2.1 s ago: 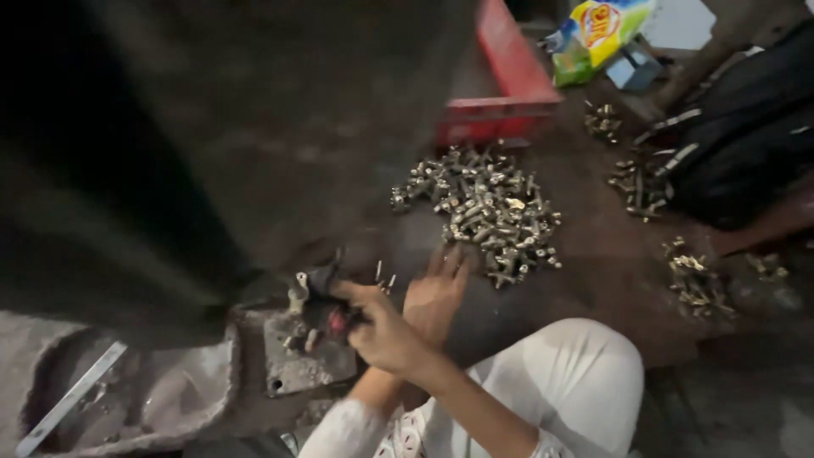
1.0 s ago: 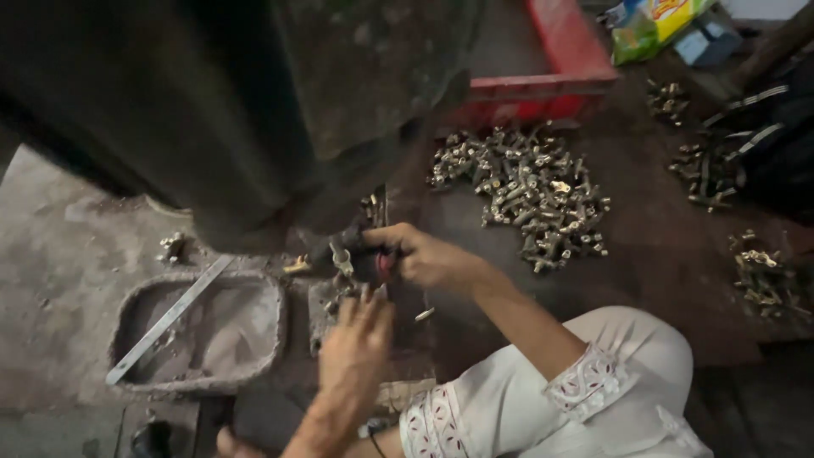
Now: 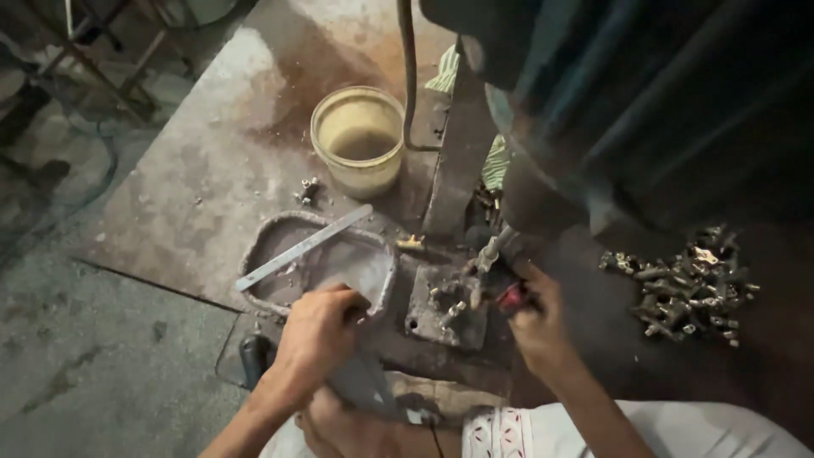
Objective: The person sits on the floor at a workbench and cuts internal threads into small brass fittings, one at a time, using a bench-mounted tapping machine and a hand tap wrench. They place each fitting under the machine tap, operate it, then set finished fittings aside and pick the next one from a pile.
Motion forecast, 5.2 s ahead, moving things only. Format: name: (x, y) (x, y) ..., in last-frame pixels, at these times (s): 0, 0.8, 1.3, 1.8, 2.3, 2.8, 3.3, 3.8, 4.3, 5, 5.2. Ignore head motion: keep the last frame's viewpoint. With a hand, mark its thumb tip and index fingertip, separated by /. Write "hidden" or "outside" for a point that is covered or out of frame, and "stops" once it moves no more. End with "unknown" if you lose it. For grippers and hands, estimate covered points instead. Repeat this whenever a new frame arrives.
dark hand tool with red grip: (505, 285) (493, 286) (493, 286) (489, 287) (499, 298) (483, 355) (486, 310) (492, 271) (488, 270) (499, 252) (512, 259)
small brass fitting: (440, 294) (440, 294) (433, 299) (425, 305) (437, 315) (449, 325) (464, 288) (457, 265) (458, 241) (468, 236) (477, 241)
tiny brass pin: (362, 316) (444, 328) hidden hidden hidden hidden hidden hidden hidden hidden hidden
left hand: (356, 315)/(363, 306) (440, 347)/(436, 330) (448, 304)/(448, 284) (426, 319)/(422, 290) (472, 295)/(503, 260) (443, 340)/(447, 330) (465, 311)/(466, 278) (469, 328)/(479, 319) (630, 287)/(644, 274) (469, 347)/(499, 317) (464, 337)/(478, 299)
right hand: (516, 323)/(523, 290) (506, 309)/(514, 280) (508, 313)/(515, 277) (506, 318)/(512, 276) (506, 317)/(503, 273) (506, 369)/(484, 335) (494, 333)/(495, 290) (517, 294)/(514, 264) (504, 289)/(499, 250) (514, 264)/(512, 229) (518, 274)/(499, 236)

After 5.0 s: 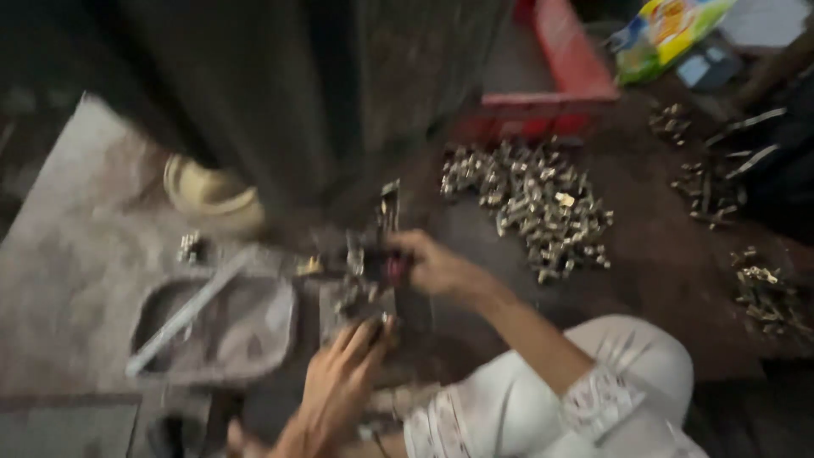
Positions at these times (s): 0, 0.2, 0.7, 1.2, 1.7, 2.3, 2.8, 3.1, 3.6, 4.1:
dark hand tool with red grip: (384, 265) (396, 267) (380, 282) (391, 298) (394, 295) (394, 295) (391, 297) (387, 304) (405, 304) (405, 287)
small brass fitting: (355, 258) (363, 261) (360, 256) (374, 272) (377, 266) (372, 270) (369, 277) (368, 278) (362, 271) (383, 263)
small brass fitting: (347, 302) (347, 302) (347, 302) (347, 302) (347, 302) (347, 302) (325, 329) (313, 345) (309, 318) (306, 284)
small brass fitting: (379, 326) (373, 330) (349, 340) stops
tiny brass pin: hidden (427, 320) (347, 346) (254, 376) (295, 354) (339, 360) hidden hidden hidden hidden
left hand: (371, 367)/(388, 329) (366, 359)/(369, 318) (425, 386)/(427, 371) (250, 382)/(257, 366) (286, 375)/(290, 362) (338, 373)/(327, 367) (340, 333)/(338, 309) (313, 359)/(302, 334) (314, 324)/(312, 287) (289, 295)/(288, 269)
right hand: (400, 271)/(390, 240) (404, 280)/(379, 250) (406, 304)/(399, 268) (412, 316)/(409, 284) (414, 314)/(410, 280) (414, 313)/(408, 275) (414, 317)/(398, 278) (407, 317)/(401, 289) (412, 319)/(397, 286) (421, 308)/(416, 291)

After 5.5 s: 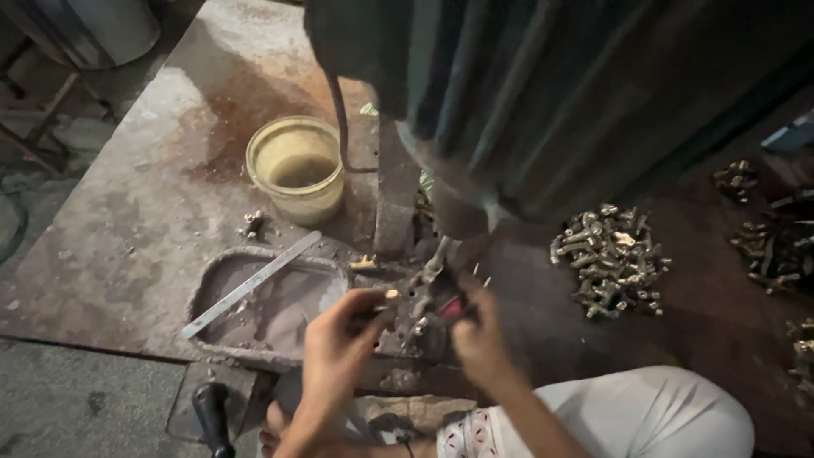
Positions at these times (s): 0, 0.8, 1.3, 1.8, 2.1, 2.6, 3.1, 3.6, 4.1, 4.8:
dark hand tool with red grip: (449, 298) (445, 322) (433, 332) (445, 304) (437, 307) (434, 297) (432, 283) (411, 279) (406, 280) (390, 280)
small brass fitting: (432, 268) (421, 306) (356, 275) hidden hidden hidden hidden hidden hidden hidden
small brass fitting: (385, 299) hidden hidden (425, 283) (424, 274) (421, 266) (405, 266) (404, 262) (425, 268) (409, 272)
small brass fitting: hidden hidden hidden hidden hidden hidden hidden (488, 389) (461, 337) (426, 330)
tiny brass pin: hidden hidden hidden hidden hidden hidden hidden hidden (466, 340) (388, 342)
left hand: (388, 319)/(383, 298) (380, 338)/(399, 296) (334, 292)/(338, 270) (425, 307)/(416, 272) (420, 300)/(416, 267) (406, 292)/(399, 257) (533, 298)/(536, 268) (485, 376)/(481, 366) (423, 375)/(457, 333) (495, 376)/(499, 351)
right hand: (463, 321)/(468, 285) (465, 346)/(462, 310) (456, 366)/(431, 342) (455, 327)/(455, 289) (442, 325)/(448, 294) (451, 318)/(454, 288) (460, 306)/(437, 262) (414, 290)/(405, 245) (410, 285)/(399, 269) (406, 278)/(429, 244)

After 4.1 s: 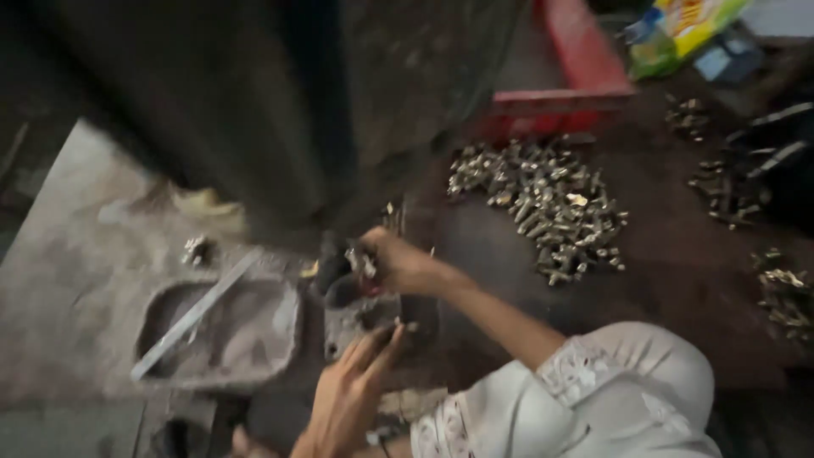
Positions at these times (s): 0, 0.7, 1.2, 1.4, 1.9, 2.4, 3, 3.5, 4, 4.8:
dark hand tool with red grip: (343, 277) (329, 280) (368, 258) (364, 256) (364, 254) (360, 257) (356, 259) (358, 260) (376, 281) (395, 308)
small brass fitting: (360, 262) (346, 269) (386, 252) (384, 251) (385, 250) (380, 255) (377, 256) (379, 255) (392, 271) hidden
small brass fitting: hidden hidden (365, 308) (365, 308) (365, 308) (365, 308) (348, 313) (331, 317) (340, 317) (352, 319)
small brass fitting: (399, 327) (361, 318) stops
tiny brass pin: (411, 327) (335, 342) (282, 353) (262, 357) (293, 333) (359, 341) hidden hidden hidden hidden
left hand: (372, 369)/(398, 323) (460, 354)/(462, 328) (244, 354)/(252, 338) (247, 358)/(258, 348) (274, 353)/(279, 341) (360, 358)/(352, 349) (353, 325)/(356, 295) (326, 332)/(306, 298) (330, 310)/(331, 282) (328, 338)/(322, 309)
right hand: (348, 281)/(333, 268) (346, 274)/(362, 236) (380, 250)/(381, 254) (369, 276)/(382, 240) (368, 275)/(377, 251) (384, 250)/(372, 260) (361, 265)/(373, 257) (369, 272)/(370, 262) (391, 279)/(394, 248) (422, 335)/(402, 305)

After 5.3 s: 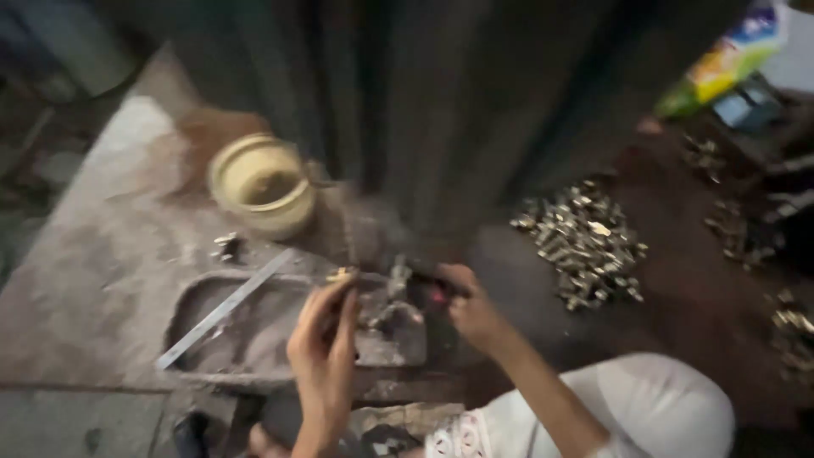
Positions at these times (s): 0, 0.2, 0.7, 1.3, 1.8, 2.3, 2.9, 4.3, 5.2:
dark hand tool with red grip: (432, 288) (400, 282) (398, 289) (416, 268) (419, 258) (411, 263) (413, 289) (430, 282) (435, 299)
small brass fitting: (399, 276) (377, 259) (375, 262) (384, 267) (388, 257) (382, 262) (400, 260) (408, 262) (407, 270)
small brass fitting: hidden hidden (565, 319) (418, 334) (436, 326) (386, 317) stops
tiny brass pin: hidden hidden hidden hidden (455, 321) (377, 337) (286, 355) hidden hidden
left hand: (370, 313)/(364, 285) (488, 377)/(493, 356) (562, 333)/(551, 313) (413, 365)/(429, 336) (418, 362)/(436, 327) (448, 345)/(446, 329) (288, 362)/(286, 349) (373, 321)/(375, 295) (379, 313)/(393, 275)
right hand: (449, 299)/(442, 265) (418, 298)/(418, 265) (412, 309)/(399, 288) (433, 274)/(405, 251) (436, 280)/(405, 255) (435, 276)/(411, 248) (431, 314)/(432, 285) (446, 305)/(445, 271) (444, 315)/(436, 282)

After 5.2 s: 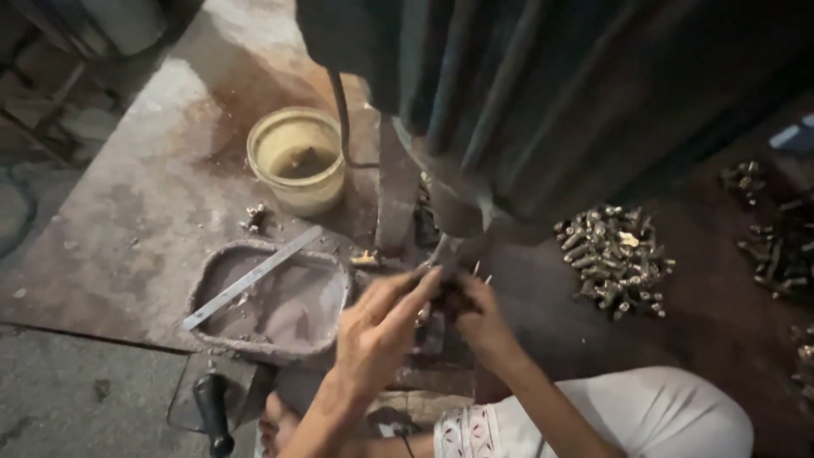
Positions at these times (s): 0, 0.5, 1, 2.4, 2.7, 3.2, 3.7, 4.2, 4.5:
dark hand tool with red grip: (453, 296) (442, 366) (440, 309) (430, 265) (448, 264) (442, 255) (443, 270) (460, 277) (460, 284)
small brass fitting: hidden (401, 347) (415, 288) (388, 257) (409, 254) (403, 246) (411, 247) (443, 244) (449, 253)
small brass fitting: hidden hidden hidden (434, 404) (459, 331) (434, 324) (410, 318) stops
left hand: (412, 307)/(433, 270) (395, 365)/(394, 348) (411, 319)/(405, 286) (442, 402)/(438, 394) (442, 354)/(454, 323) (426, 333)/(432, 302) (470, 345)/(469, 336) (347, 361)/(363, 335) (316, 335)/(315, 330)
right hand: (460, 314)/(456, 280) (468, 376)/(441, 342) (447, 328)/(443, 286) (455, 280)/(439, 239) (464, 278)/(436, 244) (460, 277)/(445, 240) (461, 290)/(454, 252) (470, 306)/(474, 274) (465, 305)/(476, 275)

